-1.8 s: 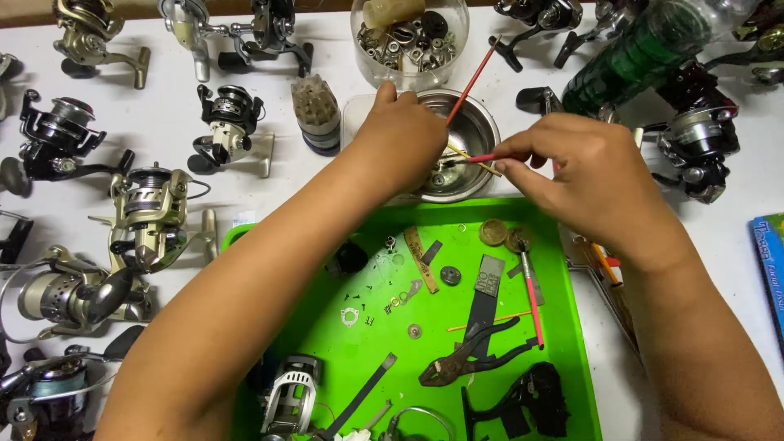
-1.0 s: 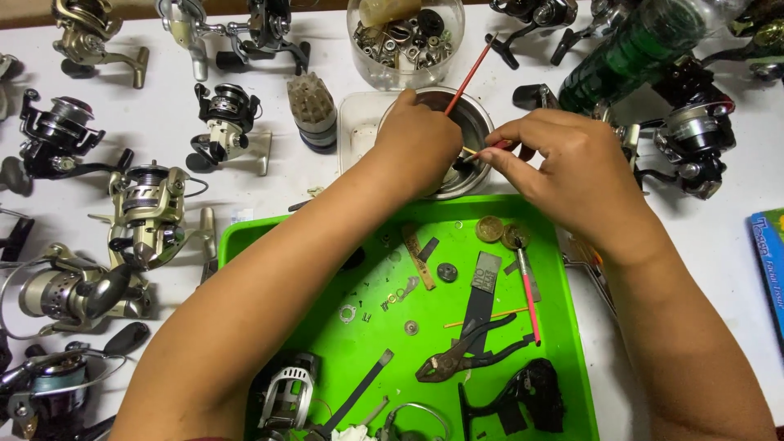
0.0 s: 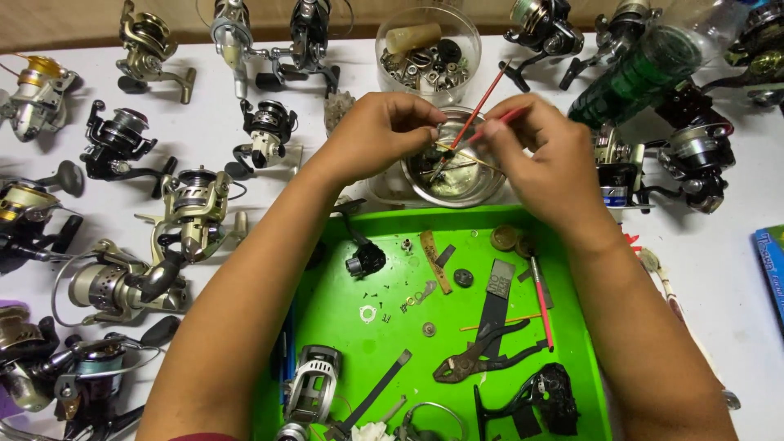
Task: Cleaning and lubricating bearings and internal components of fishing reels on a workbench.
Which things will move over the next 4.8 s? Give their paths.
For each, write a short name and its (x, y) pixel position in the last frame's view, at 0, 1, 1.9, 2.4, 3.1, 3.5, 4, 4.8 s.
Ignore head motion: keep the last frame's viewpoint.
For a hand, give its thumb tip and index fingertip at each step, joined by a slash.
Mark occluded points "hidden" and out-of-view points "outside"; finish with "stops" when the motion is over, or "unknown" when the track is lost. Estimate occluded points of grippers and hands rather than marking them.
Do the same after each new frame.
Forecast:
pink-handled paintbrush: (490, 126) (504, 122) (504, 142) (499, 143) (504, 140) (500, 142) (500, 142) (475, 157)
right hand: (487, 125)/(480, 119) (487, 120)/(503, 120) (476, 140)/(479, 137) (472, 140)/(475, 134) (483, 135)/(486, 129) (477, 139)/(482, 134) (476, 137)/(486, 133) (463, 163)/(464, 156)

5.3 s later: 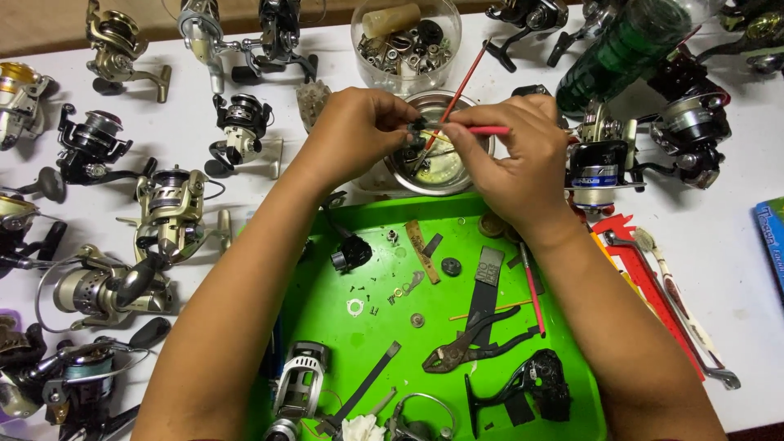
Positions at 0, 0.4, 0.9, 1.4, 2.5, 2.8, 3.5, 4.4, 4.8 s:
pink-handled paintbrush: (474, 130) (472, 130) (472, 130) (471, 134) (472, 127) (470, 129) (478, 119) (476, 118) (482, 115)
left hand: (407, 138)/(417, 119) (408, 139)/(416, 118) (409, 141)/(419, 121) (411, 139)/(422, 124) (403, 134)/(417, 113) (406, 139)/(417, 110) (403, 141)/(414, 110) (396, 149)/(415, 144) (414, 137)/(417, 124)
right hand: (445, 123)/(448, 121) (445, 122)/(444, 118) (443, 124)/(444, 121) (437, 130)/(442, 128) (446, 122)/(451, 121) (441, 125)/(448, 125) (461, 116)/(465, 110) (466, 113)/(468, 113) (476, 106)/(477, 109)

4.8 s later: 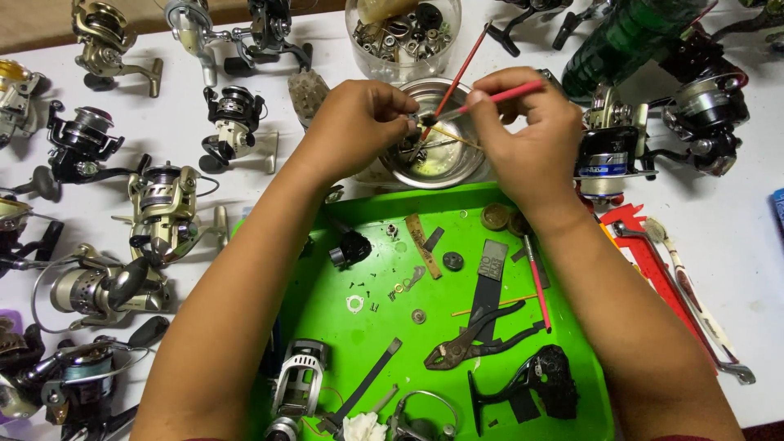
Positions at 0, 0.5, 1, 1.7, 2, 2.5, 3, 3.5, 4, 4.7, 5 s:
pink-handled paintbrush: (483, 102) (483, 101) (488, 98) (489, 97) (493, 96) (489, 98) (489, 99) (493, 93) (494, 96) (467, 112) (468, 114)
left hand: (412, 126)/(416, 113) (414, 123)/(418, 109) (421, 126)/(407, 114) (414, 118)/(421, 104) (412, 118)/(417, 110) (408, 117)/(415, 106) (404, 118)/(415, 96) (409, 112)/(413, 87) (408, 107)/(406, 81) (409, 121)/(416, 80) (411, 120)/(417, 87)
right hand: (476, 92)/(477, 96) (474, 92)/(475, 95) (480, 85)/(481, 88) (482, 86)/(482, 86) (486, 83)/(485, 85) (485, 86)/(483, 91) (478, 89)/(476, 94) (485, 84)/(483, 87) (484, 86)/(482, 89) (458, 111)/(463, 96) (458, 122)/(483, 61)

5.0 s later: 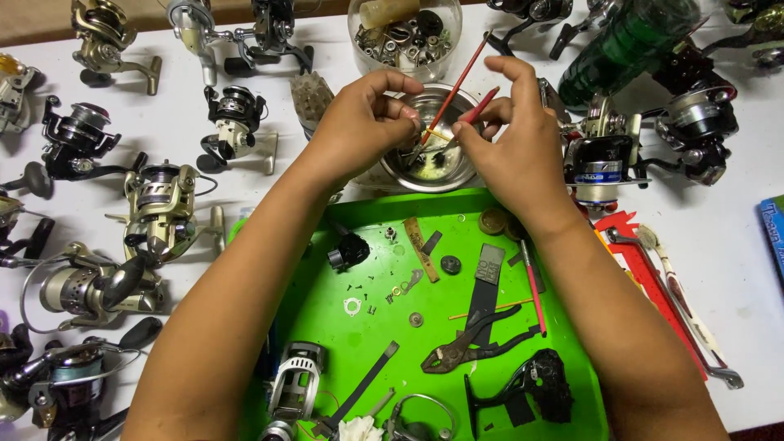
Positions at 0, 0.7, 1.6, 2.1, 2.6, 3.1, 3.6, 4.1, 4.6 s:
pink-handled paintbrush: (469, 120) hidden (458, 139) (459, 137) (459, 139) (452, 149) (454, 149) (470, 140) hidden
small metal bearing: (416, 124) (430, 126) hidden hidden hidden hidden hidden (439, 115) hidden
crumpled white tissue: (359, 430) (359, 430) (359, 430) (359, 430) (359, 430) (359, 430) outside (367, 202) (388, 67)
left hand: (412, 125)/(419, 93) (424, 132)/(432, 77) (418, 129)/(436, 105) (421, 117)/(435, 90) (383, 111)/(391, 85) (384, 211)/(404, 187) outside (323, 214)/(351, 207) (384, 79)/(376, 64)
right hand: (459, 128)/(485, 69) (433, 137)/(430, 124) (444, 132)/(440, 124) (442, 124)/(444, 110) (447, 132)/(450, 124) (444, 148)/(451, 140) (444, 152)/(450, 141) (440, 122)/(439, 109) (392, 95)/(380, 81)

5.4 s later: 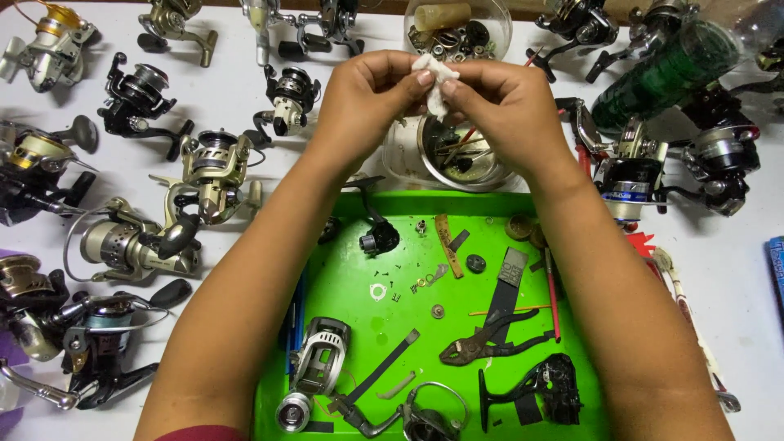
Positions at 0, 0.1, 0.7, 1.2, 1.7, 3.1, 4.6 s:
small metal bearing: hidden hidden hidden hidden hidden (447, 84) (471, 81)
crumpled white tissue: (435, 81) (437, 84) (432, 87) (438, 90) (450, 90) (440, 89) (422, 97)
left hand: (432, 79)/(433, 70) (435, 78)/(438, 72) (431, 82)/(436, 62) (439, 88)/(438, 75) (454, 90)/(452, 72) (437, 92)/(438, 70) (413, 92)/(416, 74)
right hand: (444, 87)/(436, 69) (444, 86)/(442, 77) (438, 93)/(439, 74) (445, 93)/(441, 81) (455, 90)/(456, 63) (445, 97)/(455, 81) (473, 79)/(477, 86)

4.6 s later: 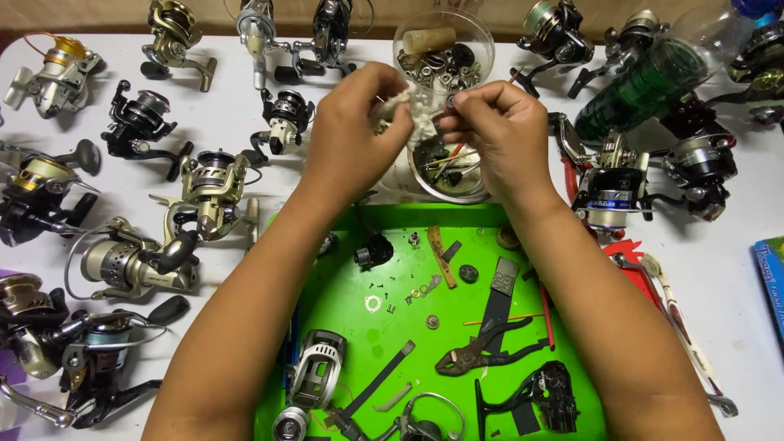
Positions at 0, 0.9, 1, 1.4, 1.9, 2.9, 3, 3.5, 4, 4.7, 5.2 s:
small metal bearing: (454, 99) (444, 109) (446, 105) (456, 104) (453, 187) (448, 311) stops
crumpled white tissue: (409, 115) hidden hidden hidden (401, 158) stops
pink-handled paintbrush: (548, 312) (548, 312) (548, 312) (548, 312) (548, 312) (548, 312) (548, 312) (539, 298) (520, 309) (639, 277) (633, 245)
small black reel body with foot: (372, 250) (372, 250) (372, 250) (372, 250) (372, 250) (372, 250) (372, 250) (373, 247) (370, 248) (372, 246) (389, 236)
left hand: (400, 110)/(402, 94) (389, 169)/(391, 166) (399, 171)/(391, 168) (444, 179)/(435, 166) (368, 244)/(365, 233) (361, 269)/(363, 234) (361, 269)/(361, 239) (363, 268)/(357, 243) (363, 272)/(356, 246) (364, 270)/(353, 244) (378, 262)/(365, 237)
right hand: (457, 97)/(460, 103) (445, 106)/(452, 101) (448, 102)/(450, 92) (462, 101)/(453, 90) (461, 255)/(450, 242) (559, 310)/(544, 293) (557, 319)/(548, 306) (556, 302)/(547, 304) (526, 300)/(523, 315) (610, 264)/(625, 262) (605, 245)/(611, 238)

